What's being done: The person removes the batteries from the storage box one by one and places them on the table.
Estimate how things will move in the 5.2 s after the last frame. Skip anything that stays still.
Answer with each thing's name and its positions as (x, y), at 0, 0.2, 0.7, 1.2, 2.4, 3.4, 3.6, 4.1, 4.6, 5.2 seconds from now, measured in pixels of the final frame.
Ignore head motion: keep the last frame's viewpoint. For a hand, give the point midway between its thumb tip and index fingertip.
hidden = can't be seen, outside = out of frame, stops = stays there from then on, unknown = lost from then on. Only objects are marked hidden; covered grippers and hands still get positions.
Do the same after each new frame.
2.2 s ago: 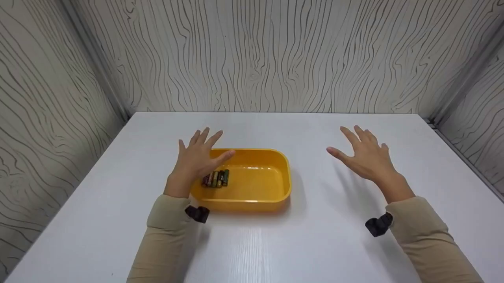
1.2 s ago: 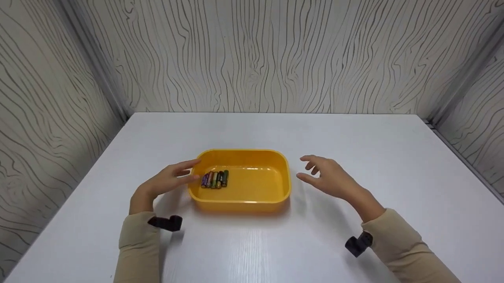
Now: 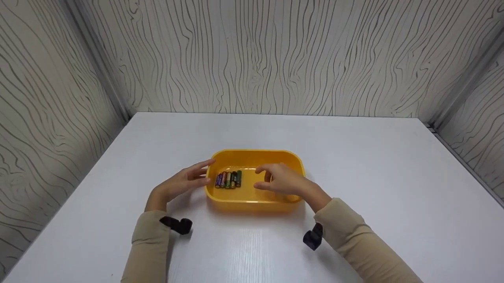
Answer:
dark green battery: (239, 178) (239, 178) (239, 178) (242, 177) (249, 176) (303, 165) (315, 166) (326, 179) (327, 182) (326, 185)
right hand: (261, 188) (256, 186) (247, 185) (245, 187) (252, 186) (306, 176) (318, 175) (329, 187) (330, 189) (330, 192)

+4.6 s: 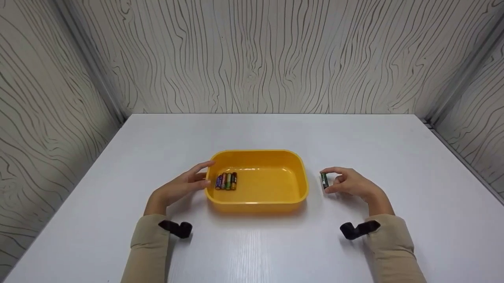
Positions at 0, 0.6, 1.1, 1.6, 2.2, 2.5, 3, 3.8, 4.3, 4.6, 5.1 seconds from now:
dark green battery: (324, 181) (324, 183) (324, 183) (315, 184) (315, 184) hidden hidden hidden hidden hidden hidden
right hand: (328, 188) (328, 191) (328, 191) (327, 190) (326, 184) (323, 174) (311, 166) (275, 177) (257, 180) (249, 183) (242, 184)

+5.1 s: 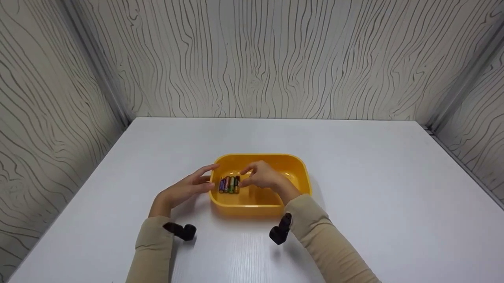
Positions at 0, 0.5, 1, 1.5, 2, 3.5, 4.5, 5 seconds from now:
black and gold battery: (237, 185) (237, 185) (236, 184) (237, 184) (237, 184) (246, 176) (268, 174) (280, 170)
right hand: (245, 187) (243, 188) (241, 192) (241, 193) (241, 195) (249, 184) (270, 182) (282, 179)

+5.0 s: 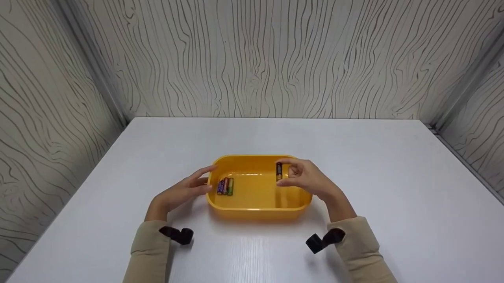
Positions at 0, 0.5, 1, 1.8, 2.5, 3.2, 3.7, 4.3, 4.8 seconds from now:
black and gold battery: (280, 172) (309, 169) (325, 174) (314, 182) (312, 184) hidden hidden hidden hidden
right hand: (282, 180) (312, 176) (328, 182) (318, 190) (315, 193) (317, 186) (314, 171) (296, 175) (274, 192)

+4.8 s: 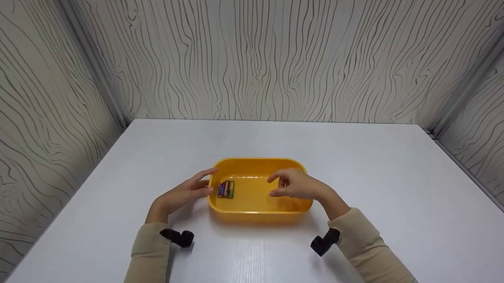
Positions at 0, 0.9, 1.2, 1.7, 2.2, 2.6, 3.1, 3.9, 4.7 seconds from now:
right hand: (275, 196) (249, 198) (245, 195) (239, 195) (236, 195) (236, 197) (236, 198) (239, 189) (244, 193)

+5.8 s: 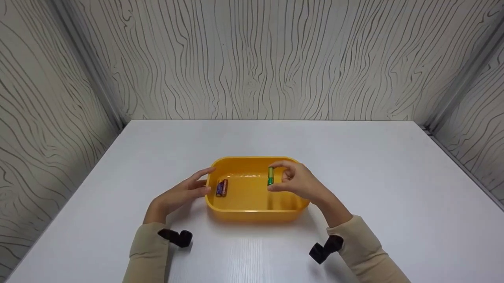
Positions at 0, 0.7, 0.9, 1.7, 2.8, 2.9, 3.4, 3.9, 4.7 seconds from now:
green and yellow battery: (271, 176) (292, 180) (300, 177) (317, 174) (315, 186) (316, 186) (312, 188) stops
right hand: (274, 185) (295, 188) (303, 185) (320, 182) (319, 193) (319, 193) (316, 195) (316, 191) (308, 176)

